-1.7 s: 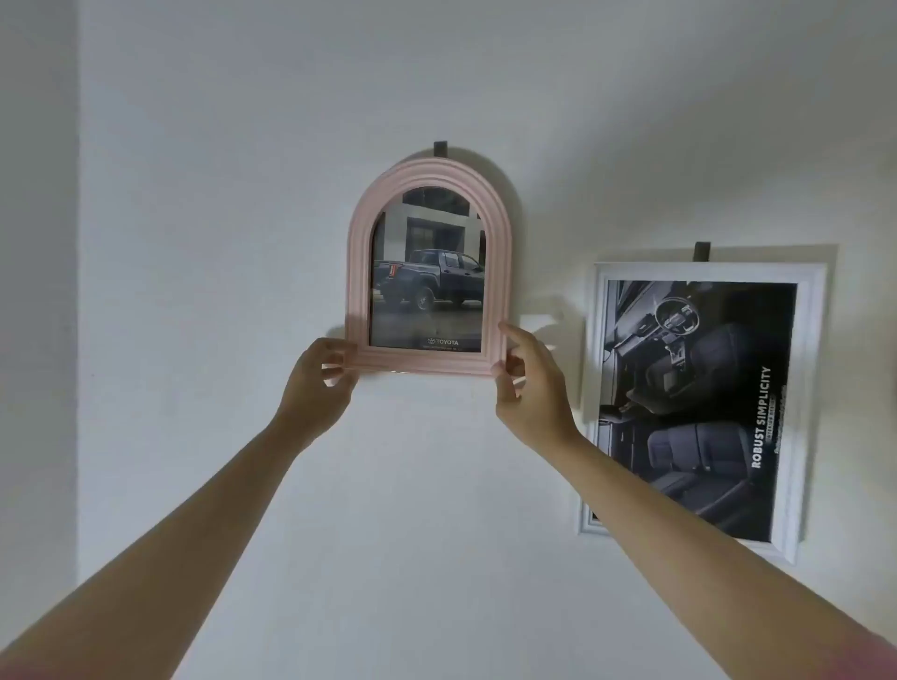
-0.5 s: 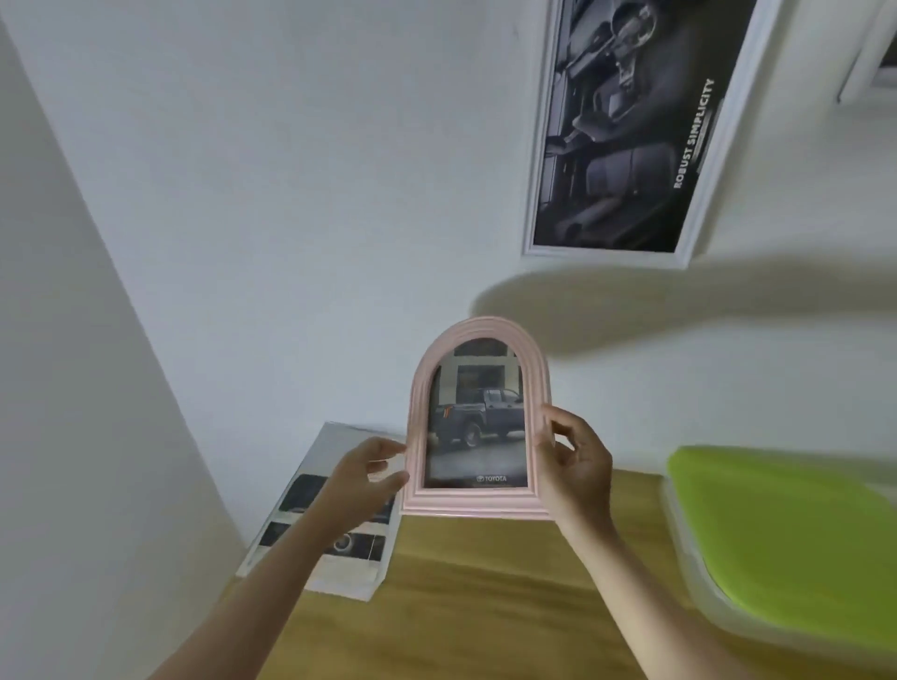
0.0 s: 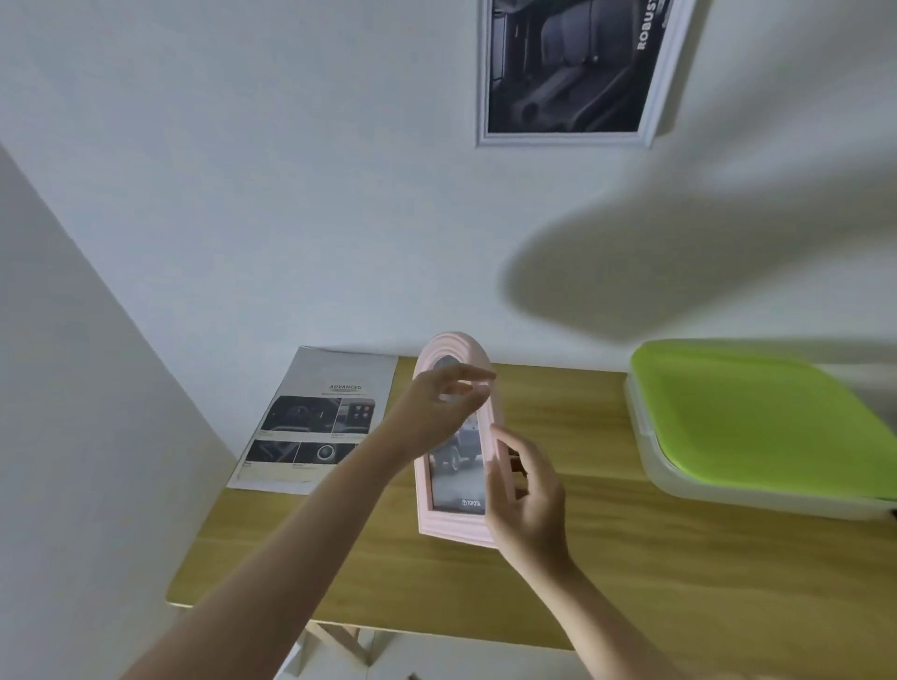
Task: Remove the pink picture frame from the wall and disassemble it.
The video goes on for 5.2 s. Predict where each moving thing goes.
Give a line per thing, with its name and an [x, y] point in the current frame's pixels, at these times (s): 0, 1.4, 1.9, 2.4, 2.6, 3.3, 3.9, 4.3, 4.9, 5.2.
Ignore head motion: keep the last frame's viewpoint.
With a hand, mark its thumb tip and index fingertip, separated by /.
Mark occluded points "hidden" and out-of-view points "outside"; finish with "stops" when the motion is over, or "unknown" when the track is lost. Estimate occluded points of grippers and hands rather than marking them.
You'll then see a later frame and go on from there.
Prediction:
pink arched picture frame: [457, 442] [464, 505] [464, 510] [468, 510] [468, 509] [470, 511] [470, 509] [469, 506] [469, 510] [453, 500]
left hand: [490, 385]/[499, 373] [409, 541]/[408, 488] [410, 574]/[403, 484] [411, 580]/[402, 481] [408, 584]/[402, 481] [413, 581]/[401, 482] [412, 579]/[403, 479] [412, 583]/[405, 479] [413, 585]/[404, 481] [403, 574]/[390, 472]
right hand: [495, 463]/[490, 431] [515, 508]/[528, 477] [500, 516]/[524, 490] [464, 443]/[469, 416] [460, 438]/[466, 420] [452, 448]/[467, 426] [446, 444]/[461, 420] [453, 440]/[465, 417] [500, 561]/[511, 536] [484, 556]/[495, 525]

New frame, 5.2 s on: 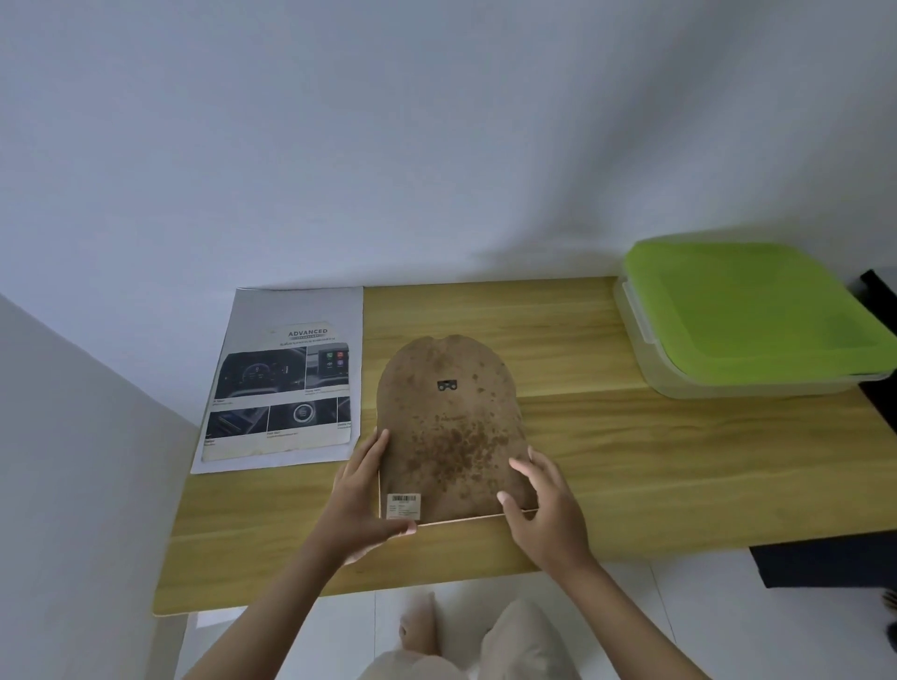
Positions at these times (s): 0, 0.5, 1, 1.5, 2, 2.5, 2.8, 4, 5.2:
pink arched picture frame: [454, 437] [433, 435] [433, 435] [433, 435] [433, 435] [446, 434] stops
stained arched backing board: [453, 432] [512, 395] [586, 396] stops
arched pickup print with yellowed back: hidden [420, 429] [420, 429] [420, 429] [420, 429] [446, 438] [447, 436] [516, 437] [730, 469]
left hand: [423, 531]/[386, 426] [491, 488]/[457, 406] [576, 465]/[544, 423] [567, 458]/[542, 418] [469, 468]/[445, 434] [426, 502]/[396, 447] [425, 500]/[397, 447] [467, 467]/[464, 440] [735, 511]/[697, 462]
right hand: [503, 493]/[509, 459] [561, 454]/[569, 413] [629, 444]/[633, 407] [625, 444]/[630, 410] [519, 427]/[517, 388] [467, 443]/[473, 385] [467, 442]/[470, 378] [584, 466]/[583, 435] [794, 486]/[797, 458]

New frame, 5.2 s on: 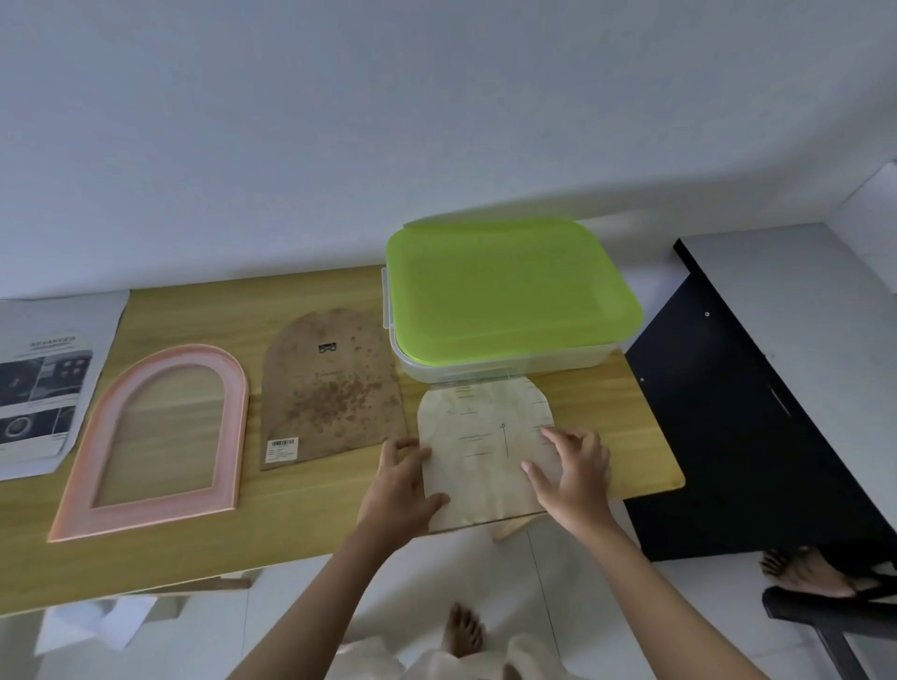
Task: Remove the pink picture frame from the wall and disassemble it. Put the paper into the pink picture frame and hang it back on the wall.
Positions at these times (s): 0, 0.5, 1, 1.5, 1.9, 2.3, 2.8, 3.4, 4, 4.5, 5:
arched car brochure cutout with dashboard photos: [34, 400] [34, 400] [34, 400] [22, 408] [24, 405] outside [22, 416] [143, 443] [136, 441] [127, 442] [127, 442]
left hand: [448, 496]/[429, 448] [421, 485]/[409, 449] [56, 462]/[48, 446] outside outside outside outside [82, 503]/[92, 464] [108, 464]/[103, 452] [280, 429]/[271, 400] [288, 431]/[283, 401]
right hand: [523, 465]/[539, 436] [508, 455]/[519, 433] [146, 425]/[153, 404] [31, 382]/[66, 339] [15, 385]/[57, 339] [24, 409]/[8, 395] [88, 424]/[65, 406] [204, 453]/[223, 423] [226, 443]/[239, 423] [344, 411]/[372, 383] [360, 386]/[390, 366]

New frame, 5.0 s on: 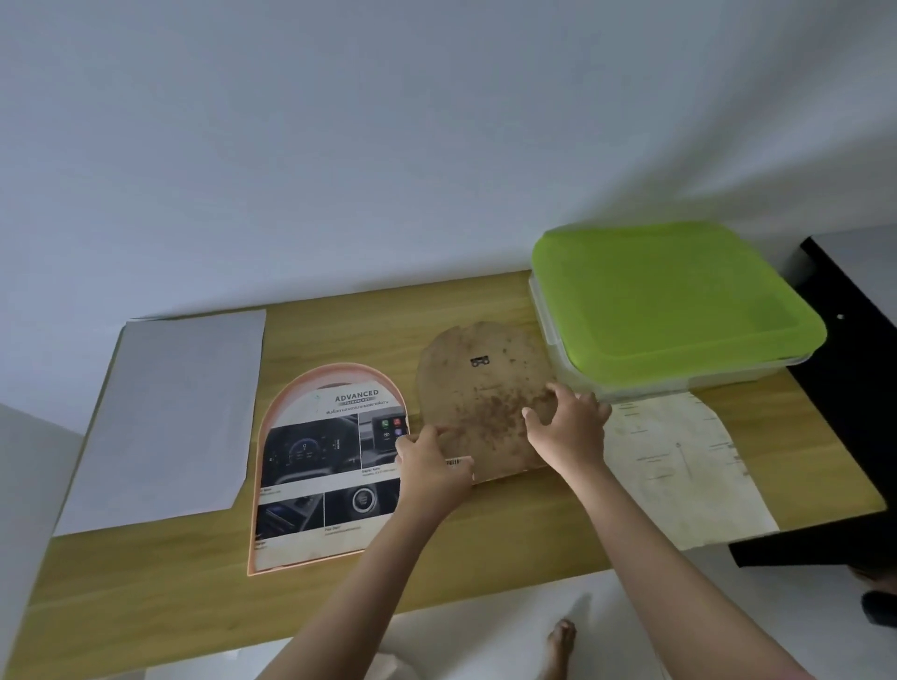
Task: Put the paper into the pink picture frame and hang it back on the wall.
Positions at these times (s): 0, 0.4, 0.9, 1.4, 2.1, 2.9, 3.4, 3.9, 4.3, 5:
pink arched picture frame: [332, 465] [332, 465] [332, 465] [332, 465] [332, 465] [323, 468] [313, 398] [284, 394] [290, 373] [259, 365]
stained arched backing board: [489, 402] [433, 421] [343, 466] [339, 463] [341, 462] [334, 465] [330, 390] [324, 368] hidden hidden
arched car brochure cutout with dashboard photos: [332, 474] [332, 474] hidden hidden hidden hidden hidden hidden [293, 362] [258, 356]
left hand: [468, 456]/[451, 424] [392, 487]/[372, 442] [282, 542]/[266, 490] [284, 536]/[261, 496] [281, 535]/[265, 483] [263, 533]/[261, 481] [252, 472]/[234, 420] [296, 462]/[277, 429] [326, 462]/[325, 436] [209, 433]/[200, 405]
right hand: [528, 406]/[550, 384] [474, 435]/[496, 404] [380, 495]/[399, 455] [393, 506]/[399, 463] [390, 505]/[396, 433] [378, 523]/[384, 417] [378, 442]/[407, 363] [280, 369]/[321, 264] [320, 367]/[337, 303] [358, 334]/[339, 274]

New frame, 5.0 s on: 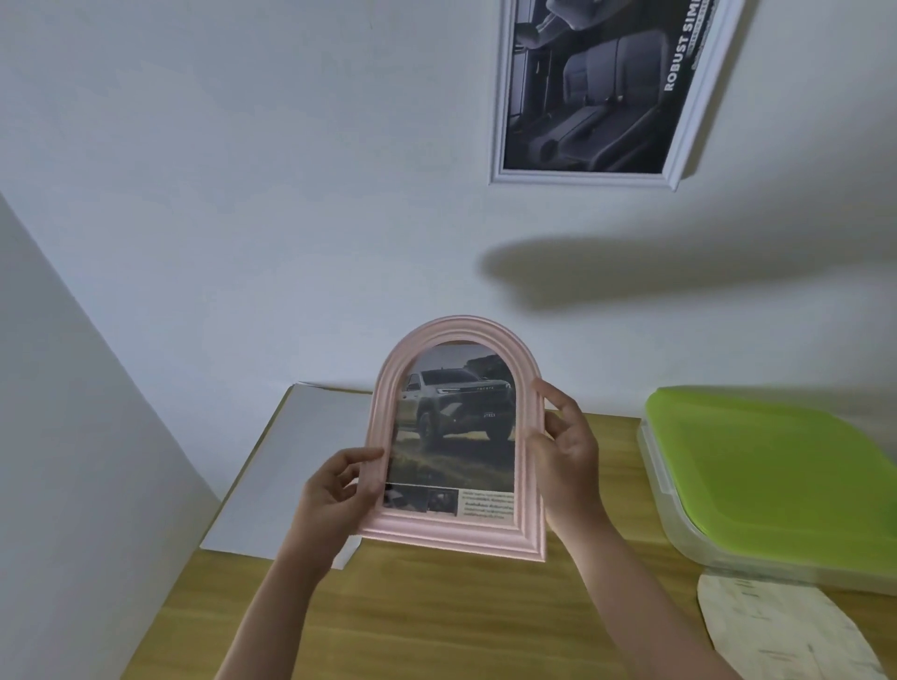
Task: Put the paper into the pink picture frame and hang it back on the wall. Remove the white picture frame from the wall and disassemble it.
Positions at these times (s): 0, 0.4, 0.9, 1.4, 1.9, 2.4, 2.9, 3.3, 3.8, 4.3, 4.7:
pink arched picture frame: [454, 437] [380, 389] [271, 1] outside outside stops
arched car brochure cutout with dashboard photos: [453, 430] [378, 379] outside outside outside outside outside outside outside outside hidden
white rectangular picture frame: [603, 77] [603, 77] [603, 77] [603, 77] [603, 77] [603, 77] [603, 77] outside outside [590, 356] [571, 454]
left hand: [388, 484]/[383, 459] [308, 434]/[320, 403] [189, 74]/outside outside outside outside [483, 31]/outside [525, 61]/[519, 21] [489, 104]/[517, 42] [466, 386]/[487, 344] [493, 452]/[492, 419]
right hand: [527, 433]/[531, 384] [436, 419]/[450, 362] [357, 51]/outside outside outside outside [669, 15]/outside [687, 74]/[708, 21] [735, 80]/[751, 20] [652, 363]/[654, 327] [635, 457]/[635, 420]

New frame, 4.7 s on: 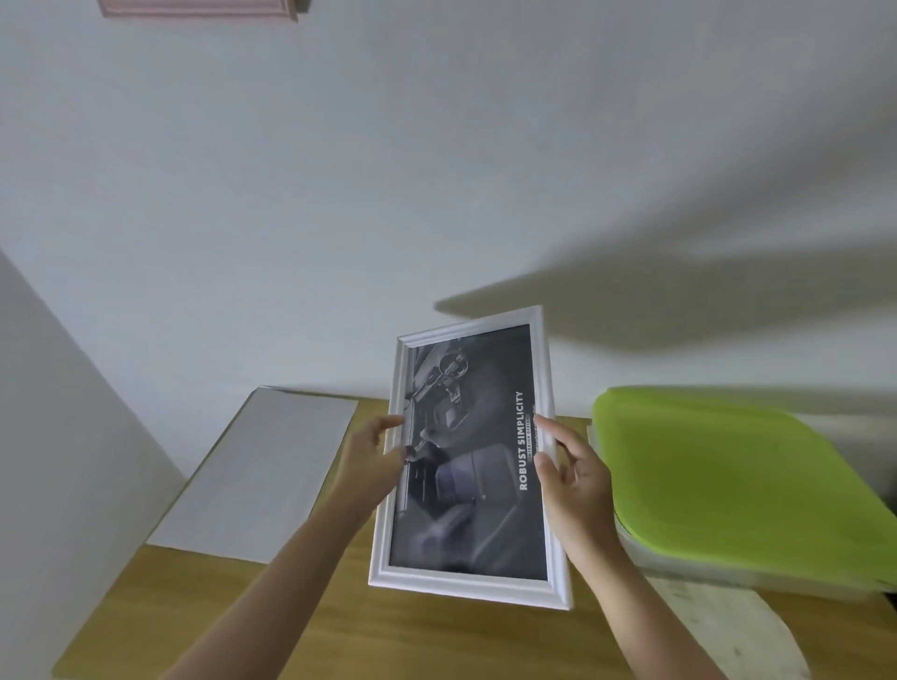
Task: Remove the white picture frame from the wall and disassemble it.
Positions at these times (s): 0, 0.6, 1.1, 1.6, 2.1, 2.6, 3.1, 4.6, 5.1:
white rectangular picture frame: [469, 453] [453, 491] [401, 497] [402, 468] [427, 495] [437, 553] [433, 553] [393, 539] [380, 556]
brown rectangular backing board: hidden hidden [415, 498] [404, 469] [427, 495] [437, 553] [433, 553] [387, 526] [381, 514]
left hand: [406, 452]/[409, 420] [499, 400]/[501, 364] [399, 403]/[411, 359] [334, 403]/[335, 360] [344, 437]/[346, 402] [380, 590]/[374, 542] [376, 588]/[370, 540] [326, 537]/[331, 498] [318, 525]/[325, 484]
right hand: [538, 456]/[533, 419] [483, 499]/[472, 465] [391, 527]/[405, 470] [479, 474]/[496, 435] [484, 503]/[498, 463] [489, 560]/[508, 524] [476, 575]/[503, 538] [422, 673]/[460, 549] [403, 623]/[441, 541]

